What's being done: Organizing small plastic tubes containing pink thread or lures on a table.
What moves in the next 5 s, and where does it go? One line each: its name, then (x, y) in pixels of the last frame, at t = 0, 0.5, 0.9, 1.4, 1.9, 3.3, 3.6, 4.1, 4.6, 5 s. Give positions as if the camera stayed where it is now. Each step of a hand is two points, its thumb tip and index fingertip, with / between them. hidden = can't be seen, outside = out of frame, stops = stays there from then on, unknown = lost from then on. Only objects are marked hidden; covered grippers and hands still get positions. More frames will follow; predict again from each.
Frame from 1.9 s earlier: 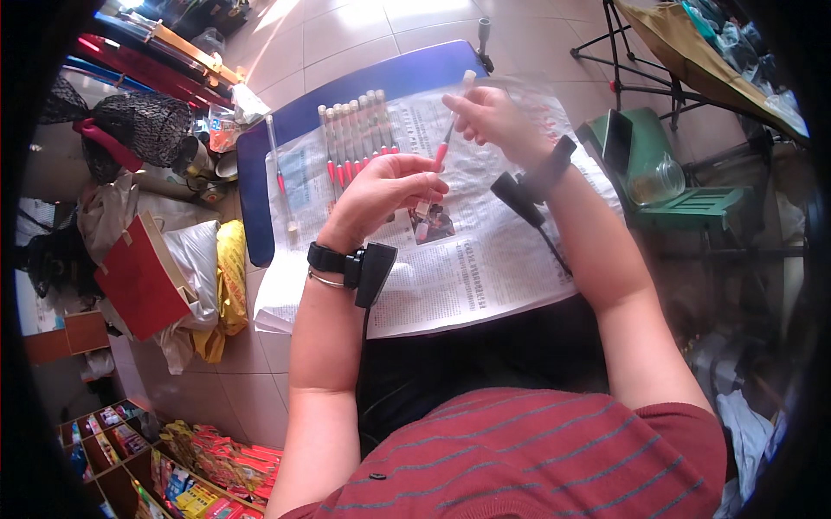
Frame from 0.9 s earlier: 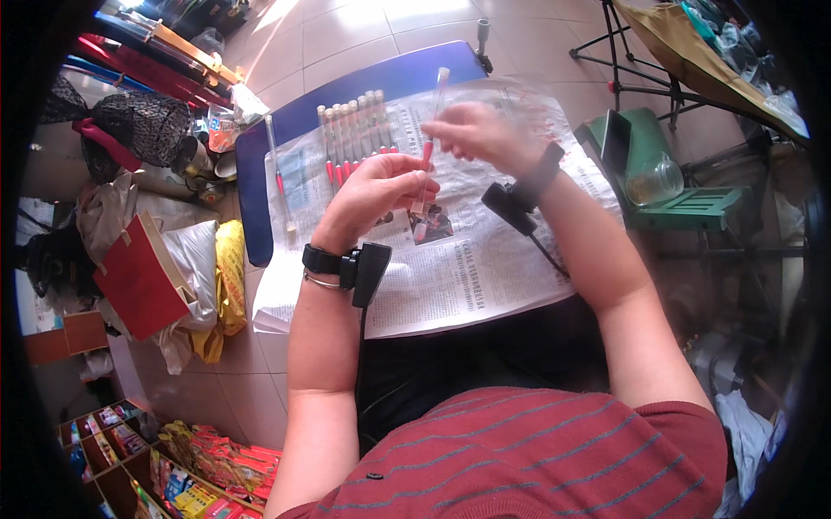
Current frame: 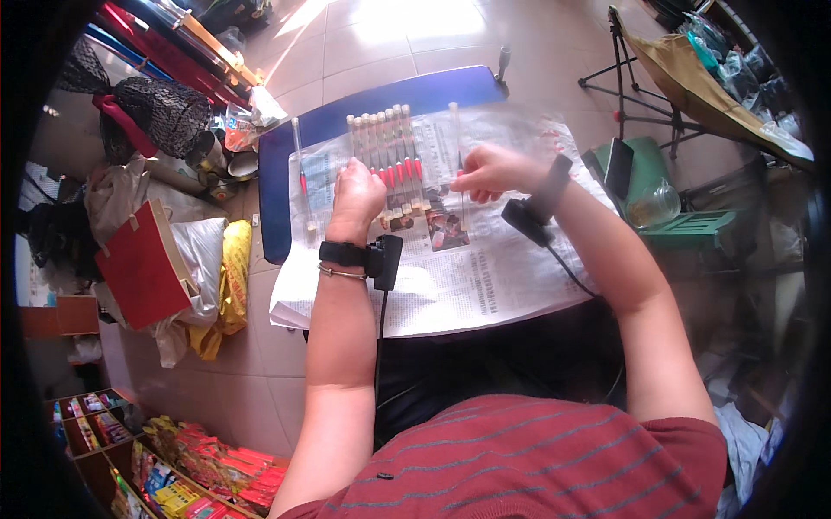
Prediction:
clear tube with pink float: (460, 166) (430, 161) (426, 162) (422, 155) (426, 160) (465, 156) stops
left hand: (372, 175)/(359, 169) (374, 175)/(357, 169) (371, 170)/(353, 159) (437, 178)/(426, 176) (449, 195)/(421, 197) (453, 193)/(433, 194) (459, 184)/(443, 180) (455, 177)/(446, 173) (464, 188)/(451, 186) (466, 189)/(454, 184)
right hand: (454, 187)/(472, 192) (425, 174)/(446, 181) (432, 164)/(447, 165) (479, 156)/(479, 157) (480, 150)/(481, 151) (478, 114)/(478, 130) (478, 115)/(476, 132) (476, 113)/(473, 132) (476, 109)/(471, 129) (470, 113)/(464, 129)

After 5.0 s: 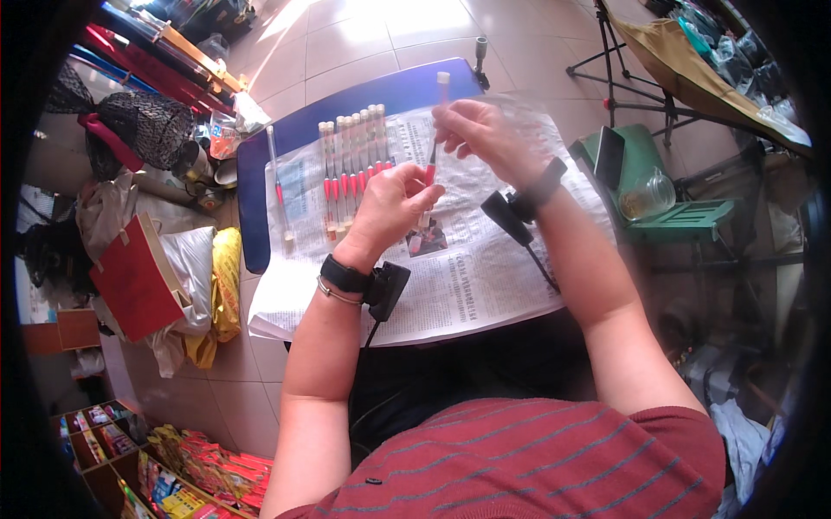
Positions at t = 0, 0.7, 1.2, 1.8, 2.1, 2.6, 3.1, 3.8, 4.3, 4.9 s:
left hand: (441, 190)/(429, 185) (447, 183)/(440, 179) (451, 189)/(443, 185) (452, 189)/(448, 184) (452, 189)/(448, 188) (451, 189)/(449, 189) (450, 187)/(445, 189) (454, 199)/(444, 191) (454, 198)/(438, 194) (454, 194)/(435, 189)
right hand: (439, 110)/(436, 127) (435, 116)/(429, 132) (435, 119)/(425, 135) stops

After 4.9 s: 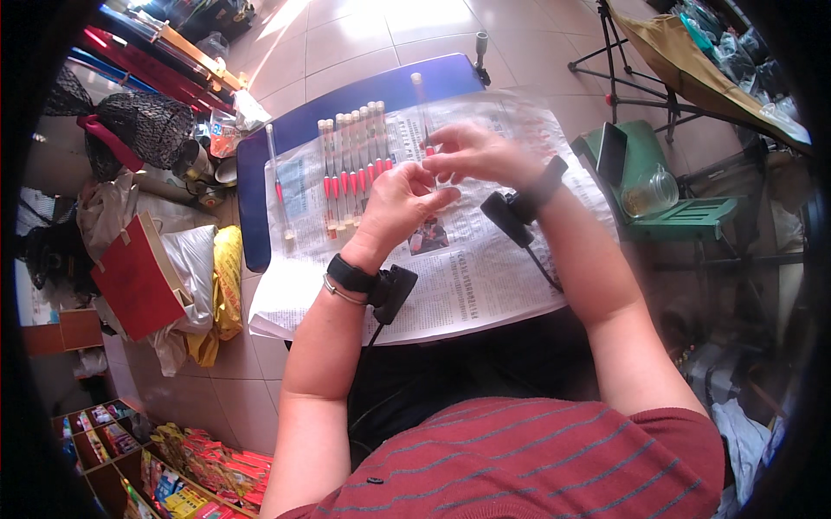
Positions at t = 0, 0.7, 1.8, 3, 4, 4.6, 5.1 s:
clear tube with pink float: (428, 149) (451, 143) (447, 148) stops
clear tube with pink float: (388, 160) (391, 162) (438, 149) (431, 148) (462, 145) (454, 148) (454, 148)
clear tube with pink float: (379, 161) (379, 161) (379, 161) (379, 161) (382, 165) (403, 156) (433, 142)
left hand: (455, 191)/(436, 186) (404, 187)/(381, 188) (441, 177)/(426, 173) (443, 171)/(436, 183) (393, 183)/(372, 184) (408, 175)/(391, 179) (440, 172)/(421, 172)
right hand: (426, 160)/(426, 154) (449, 150)/(463, 133) (440, 112)/(440, 114) (434, 126)/(426, 133) (464, 142)/(474, 123) (453, 128)/(462, 121) (437, 120)/(430, 129)

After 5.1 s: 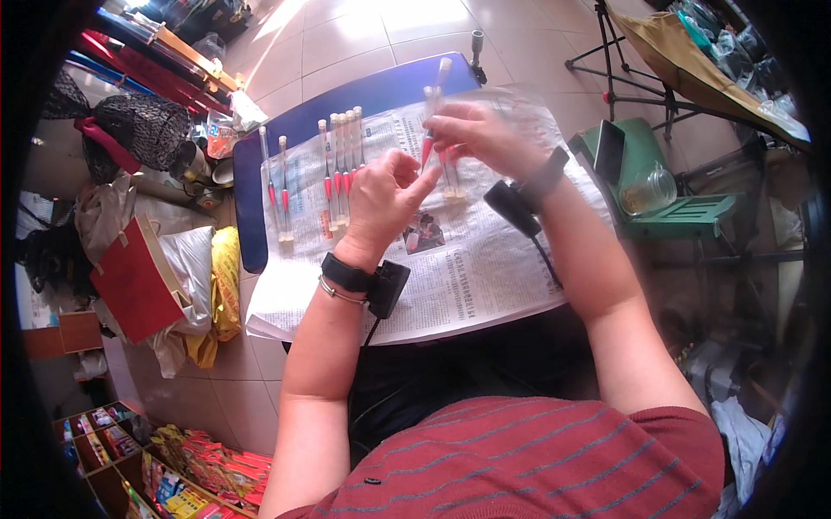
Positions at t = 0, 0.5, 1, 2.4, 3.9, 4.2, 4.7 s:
clear tube with pink float: (428, 141) (427, 145) (427, 146) (456, 146) stops
clear tube with pink float: (362, 165) (362, 165) (362, 165) (386, 156) (429, 147) (437, 136) (469, 136)
left hand: (436, 171)/(417, 171) (438, 173)/(421, 179) (446, 177)/(423, 181) (394, 175)/(375, 175) (438, 181)/(415, 186) (434, 175)/(408, 180) (366, 180)/(344, 181)
right hand: (433, 119)/(426, 128) (431, 123)/(420, 126) (424, 136)/(418, 136) (447, 128)/(458, 120) (429, 122)/(424, 131) (427, 131)/(426, 132) (465, 134)/(479, 130)

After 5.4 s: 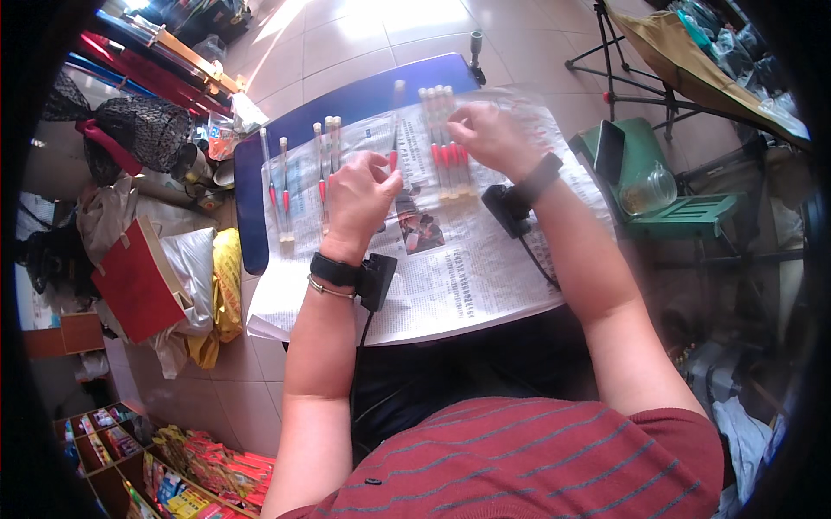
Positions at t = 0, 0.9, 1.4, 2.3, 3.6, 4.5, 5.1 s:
clear tube with pink float: (393, 154) (429, 150) (430, 151) (427, 148) (463, 148) stops
clear tube with pink float: (340, 176) (340, 176) (340, 176) (340, 176) (350, 176) (429, 149) (422, 144)
left hand: (396, 173)/(382, 167) (434, 179)/(434, 178) (431, 181)/(431, 179) (435, 170)/(427, 179) (355, 188)/(339, 188) (431, 177)/(420, 180) (435, 172)/(418, 180)
right hand: (451, 127)/(460, 121) (440, 115)/(432, 125) (445, 115)/(432, 120) (432, 138)/(418, 136) (465, 133)/(472, 121) (429, 124)/(427, 122) (423, 134)/(420, 141)

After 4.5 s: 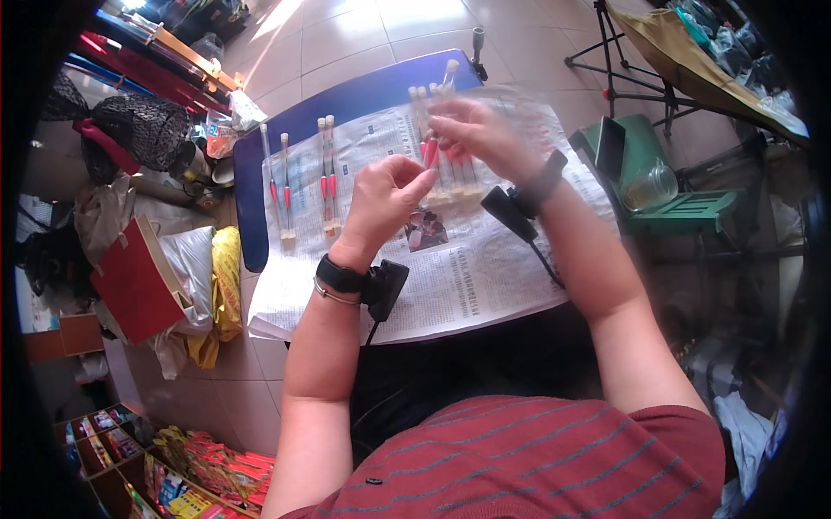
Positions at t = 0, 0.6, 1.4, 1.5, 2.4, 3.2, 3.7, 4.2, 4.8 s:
clear tube with pink float: (432, 144) (426, 139) (478, 134) (478, 134) hidden hidden (469, 139) stops
clear tube with pink float: (332, 178) (332, 178) (331, 176) (331, 176) (422, 156) (432, 145) (492, 127) (479, 137) (475, 139)
clear tube with pink float: (323, 179) (323, 179) (323, 179) (323, 179) (323, 179) (323, 179) (323, 179) (301, 189) (318, 187)
left hand: (435, 173)/(423, 176) (438, 168)/(421, 175) (343, 181)/(329, 178) (343, 181)/(329, 178) (426, 170)/(409, 150) (446, 174)/(429, 172) (339, 160)/(325, 155) (326, 183)/(313, 179) (318, 188)/(314, 181)
right hand: (433, 119)/(430, 118) (427, 129)/(423, 136) (477, 134)/(487, 129) (475, 134)/(485, 129) (430, 124)/(437, 139) (434, 118)/(430, 124) (480, 105)/(483, 116) (475, 126)/(485, 120) (477, 126)/(484, 121)

